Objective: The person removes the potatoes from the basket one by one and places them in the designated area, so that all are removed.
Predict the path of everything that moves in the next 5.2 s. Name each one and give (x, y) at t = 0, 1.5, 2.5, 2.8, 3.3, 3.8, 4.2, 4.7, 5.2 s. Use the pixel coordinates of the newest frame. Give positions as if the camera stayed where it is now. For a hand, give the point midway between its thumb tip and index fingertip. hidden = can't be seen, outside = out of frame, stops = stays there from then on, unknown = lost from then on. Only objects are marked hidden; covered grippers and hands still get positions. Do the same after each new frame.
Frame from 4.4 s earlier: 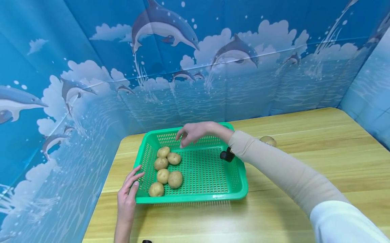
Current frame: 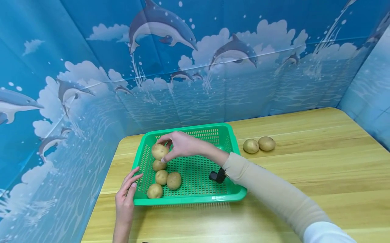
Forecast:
small yellow potato: (160, 151) (192, 132) (223, 127) (232, 126) (249, 126) (263, 127) (273, 131) (281, 135) (283, 140)
right hand: (165, 154) (195, 134) (227, 128) (236, 128) (252, 127) (267, 129) (276, 131) (285, 134) (286, 137)

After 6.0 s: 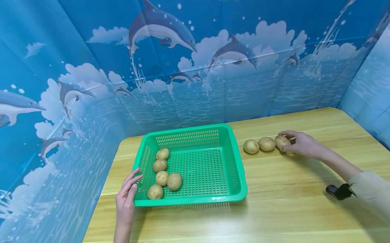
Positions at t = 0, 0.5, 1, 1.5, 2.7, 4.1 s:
right hand: (285, 141) (288, 140) (291, 137) (275, 138) (233, 154) (195, 154)

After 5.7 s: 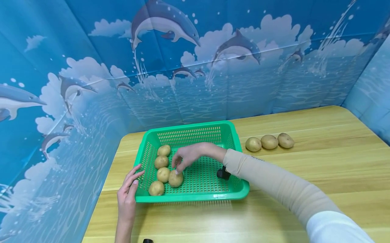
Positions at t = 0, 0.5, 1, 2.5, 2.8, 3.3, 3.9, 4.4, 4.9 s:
large oval yellow potato: (175, 178) (175, 178) (176, 179) (169, 165) (168, 161) (166, 154) (169, 145) (172, 139) (179, 136)
right hand: (180, 171) (180, 176) (181, 179) (176, 166) (173, 162) (172, 156) (175, 148) (178, 142) (186, 140)

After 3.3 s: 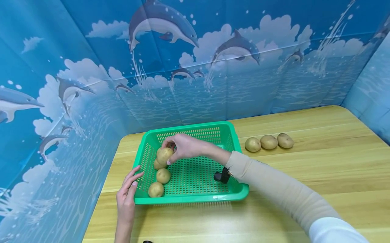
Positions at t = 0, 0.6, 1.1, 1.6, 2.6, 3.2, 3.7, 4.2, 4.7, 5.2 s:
large oval yellow potato: (165, 156) (167, 146) (171, 141) (178, 138) (198, 139) (209, 141) (218, 143) (229, 142) (243, 144) (257, 145)
right hand: (171, 158) (173, 149) (177, 143) (184, 141) (204, 141) (215, 145) (225, 146) (235, 145) (248, 146) (262, 146)

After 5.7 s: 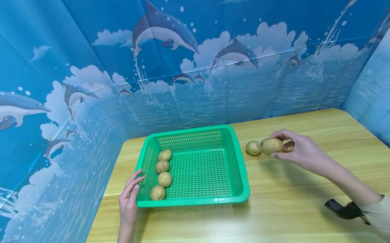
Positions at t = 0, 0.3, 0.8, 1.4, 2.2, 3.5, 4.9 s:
large oval yellow potato: (272, 146) (282, 144) (295, 139) (304, 136) (305, 138) (300, 141) (300, 141)
right hand: (276, 148) (286, 146) (299, 140) (306, 135) (309, 136) (308, 135) (303, 131)

